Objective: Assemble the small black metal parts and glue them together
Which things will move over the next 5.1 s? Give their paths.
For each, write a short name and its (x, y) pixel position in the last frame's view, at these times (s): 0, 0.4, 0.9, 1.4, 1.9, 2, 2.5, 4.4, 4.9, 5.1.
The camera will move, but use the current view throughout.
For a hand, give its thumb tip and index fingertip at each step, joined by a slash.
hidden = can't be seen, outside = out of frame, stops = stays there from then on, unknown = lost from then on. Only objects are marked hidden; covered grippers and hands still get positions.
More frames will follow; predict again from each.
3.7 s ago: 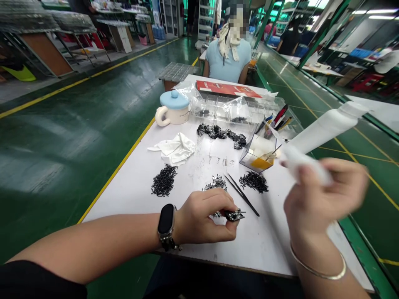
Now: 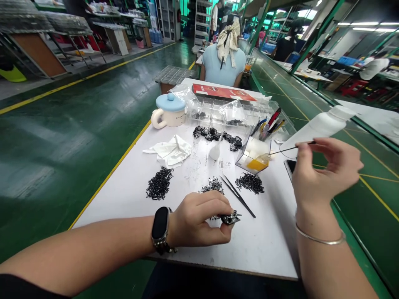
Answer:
black and silver metal assembly: (230, 218) (234, 215) (235, 211) (238, 208) (237, 207) (236, 205) (242, 233) hidden hidden hidden
thin black-tipped applicator stick: (288, 149) (271, 150) stops
left hand: (227, 220)/(237, 217) (231, 219)/(241, 212) (230, 214)/(241, 207) (228, 223)/(240, 188) (234, 221)/(241, 195) (234, 219)/(240, 194) (240, 244)/(248, 230) unknown
right hand: (298, 148)/(310, 139) (243, 196)/(235, 180) (239, 200)/(237, 199) (250, 199)/(245, 196) (246, 197)/(241, 193) (244, 196)/(241, 190) (254, 183)/(250, 186) (207, 168)/(201, 170) unknown

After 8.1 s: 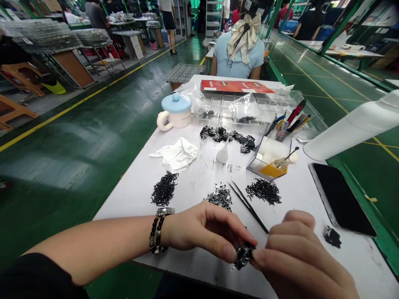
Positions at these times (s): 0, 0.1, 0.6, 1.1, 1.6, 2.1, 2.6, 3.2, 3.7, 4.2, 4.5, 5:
black and silver metal assembly: (244, 255) (243, 257) (245, 259) (245, 264) (242, 263) (244, 261) (245, 265) (243, 240) (226, 194) (228, 199) stops
left hand: (236, 263)/(255, 245) (235, 268)/(252, 248) (240, 270)/(248, 254) (241, 275)/(249, 256) (242, 264)/(245, 255) (240, 266)/(247, 251) (242, 273)/(245, 258) (237, 233)/(254, 240) (223, 191)/(233, 191) stops
right hand: (264, 256)/(259, 258) (258, 260)/(253, 252) (248, 261)/(241, 255) (252, 267)/(246, 253) (251, 263)/(250, 256) (249, 263)/(252, 252) (252, 271)/(244, 259) (259, 230)/(241, 220) (269, 204)/(267, 206) (252, 194)/(249, 199) (254, 196)/(248, 200) (266, 203)/(265, 209)

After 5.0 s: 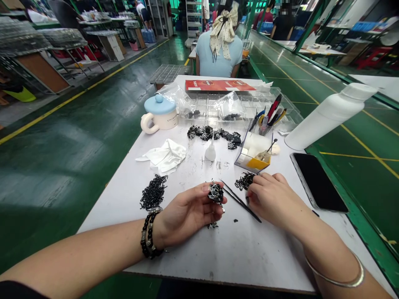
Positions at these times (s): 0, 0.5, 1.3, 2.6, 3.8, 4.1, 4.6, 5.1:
black and silver metal assembly: (216, 194) (216, 192) (214, 192) (220, 200) (224, 203) stops
small black metal pin: hidden hidden hidden (244, 199) (231, 207) stops
left hand: (211, 189)/(222, 187) (211, 189)/(221, 187) (210, 188)/(219, 187) (216, 199)/(224, 193) (223, 203)/(225, 197) (222, 204)/(225, 196) (223, 204)/(225, 198) (222, 201)/(224, 194)
right hand: (254, 195)/(254, 201) (252, 197)/(253, 202) (258, 192)/(256, 199) (251, 196)/(250, 202) (239, 207)/(233, 209) (239, 208)/(233, 208) (238, 207)/(233, 211) (237, 208)/(230, 204)

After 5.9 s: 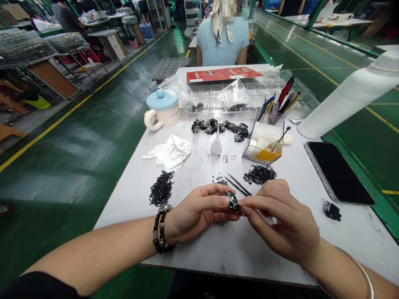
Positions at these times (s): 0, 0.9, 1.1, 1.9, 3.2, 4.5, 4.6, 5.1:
small white glue bottle: (216, 146) (216, 146) (216, 146) (216, 146) (216, 146) (277, 147) (296, 160) hidden
black and silver metal assembly: (232, 201) (229, 195) (231, 197) (232, 209) (233, 208) (228, 203) stops
left hand: (231, 201)/(234, 193) (228, 194)/(232, 188) (227, 196)/(234, 190) (225, 215)/(238, 204) (237, 214)/(236, 202) (226, 206)/(226, 198) (228, 207)/(227, 199) (228, 208)/(229, 201)
right hand: (249, 205)/(241, 205) (249, 209)/(237, 201) (241, 207)/(234, 183) (238, 212)/(235, 205) (235, 201)/(242, 213) (285, 140)/(277, 151) (313, 153)/(297, 156) unknown

